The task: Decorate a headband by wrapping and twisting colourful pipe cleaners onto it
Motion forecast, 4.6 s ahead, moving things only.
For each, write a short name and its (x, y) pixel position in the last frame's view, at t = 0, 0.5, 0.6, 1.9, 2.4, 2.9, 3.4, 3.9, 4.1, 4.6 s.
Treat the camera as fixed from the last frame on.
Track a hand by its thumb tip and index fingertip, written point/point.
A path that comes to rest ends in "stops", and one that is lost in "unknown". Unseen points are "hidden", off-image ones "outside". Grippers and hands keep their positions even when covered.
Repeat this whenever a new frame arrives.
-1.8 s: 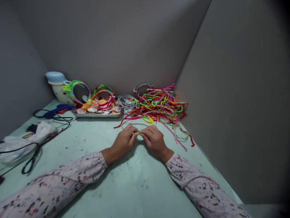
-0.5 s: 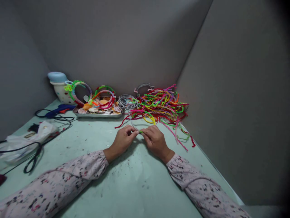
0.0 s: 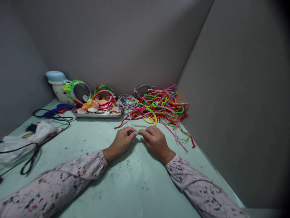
headband wrapped in colourful pipe cleaners: (143, 121) (143, 121) (145, 122) (141, 128) stops
green pipe cleaner: (140, 132) (140, 132) (138, 130) (129, 139) (135, 130) (133, 125) stops
pale grey pipe cleaner: (132, 125) (133, 123) (137, 120) hidden hidden hidden hidden hidden hidden hidden
left hand: (138, 132)/(137, 135) (138, 133)/(137, 133) (137, 132)/(137, 127) (140, 134)/(140, 132) (140, 134)/(139, 136) (140, 134)/(137, 136) (141, 135)/(138, 138) (140, 133)/(137, 137) (140, 134)/(137, 138) (140, 134)/(137, 139)

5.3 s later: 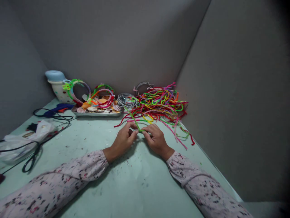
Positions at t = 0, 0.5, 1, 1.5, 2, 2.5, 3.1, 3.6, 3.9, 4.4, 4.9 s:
green pipe cleaner: (136, 124) (137, 122) (137, 122) (137, 122) (137, 125) (137, 124) (136, 124) (137, 125) (138, 128) (143, 128) (142, 131)
right hand: (143, 132)/(141, 132) (144, 132)/(141, 132) (144, 132)/(141, 132) (144, 132)/(141, 132) (144, 133)/(141, 132) (143, 133)/(141, 132) (143, 133)/(141, 132) (143, 133)/(141, 132) (143, 134)/(140, 132) (149, 129)/(149, 124) (144, 132)/(141, 129)

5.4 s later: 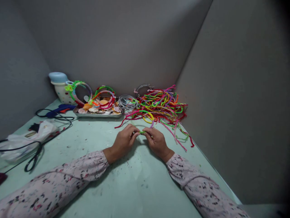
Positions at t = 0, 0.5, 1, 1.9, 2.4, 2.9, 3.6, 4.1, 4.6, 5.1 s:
headband wrapped in colourful pipe cleaners: (141, 122) (142, 120) (142, 120) (141, 123) (143, 123) (142, 124) (143, 127) (142, 129) stops
green pipe cleaner: (142, 133) (143, 132) (143, 133) (142, 133) (141, 133) (141, 133) (141, 131) (141, 138) (137, 143) (135, 150)
right hand: (145, 134)/(142, 131) (146, 133)/(143, 131) (146, 133)/(143, 131) (145, 135)/(142, 131) (145, 135)/(140, 132) (145, 134)/(141, 131) (152, 130)/(150, 128) (149, 131)/(146, 131) (145, 134)/(141, 133) (145, 134)/(142, 133)

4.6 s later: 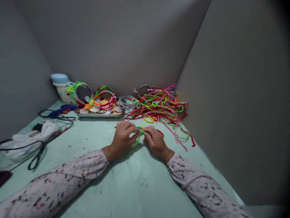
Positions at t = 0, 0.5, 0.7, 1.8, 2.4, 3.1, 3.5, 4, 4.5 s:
green pipe cleaner: (137, 142) (135, 149) (134, 149) (133, 129) (133, 125) (135, 125) stops
left hand: (140, 132)/(139, 131) (140, 134)/(139, 133) (141, 134)/(139, 134) (141, 133)/(140, 133) (140, 134)/(137, 137) stops

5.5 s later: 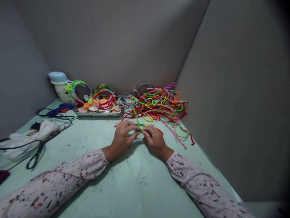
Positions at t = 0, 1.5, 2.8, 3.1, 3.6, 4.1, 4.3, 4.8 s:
headband wrapped in colourful pipe cleaners: (141, 127) (141, 124) (140, 120) (140, 117) (138, 117) (136, 119) (137, 119) (135, 120)
left hand: (140, 132)/(140, 130) (140, 132)/(140, 130) (138, 126)/(138, 120) (137, 123)/(137, 123) (137, 123)/(135, 126) stops
right hand: (144, 132)/(141, 132) (144, 133)/(141, 132) (144, 124)/(141, 124) (142, 124)/(139, 124) (141, 126)/(137, 125) (141, 126)/(137, 126) stops

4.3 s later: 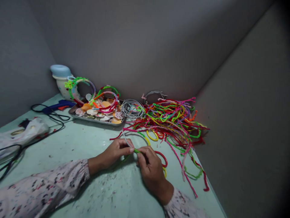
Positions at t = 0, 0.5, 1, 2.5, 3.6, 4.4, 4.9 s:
headband wrapped in colourful pipe cleaners: (136, 142) (133, 144) (129, 140) (134, 139) (134, 142) stops
green pipe cleaner: (135, 151) (135, 153) (133, 152) (123, 160) (123, 160) (127, 159) (127, 161)
left hand: (135, 150)/(133, 152) (135, 150)/(134, 152) (134, 148)/(130, 153) (135, 147)/(129, 153) (130, 148)/(133, 144) (133, 150)/(132, 151) (133, 150)/(133, 151)

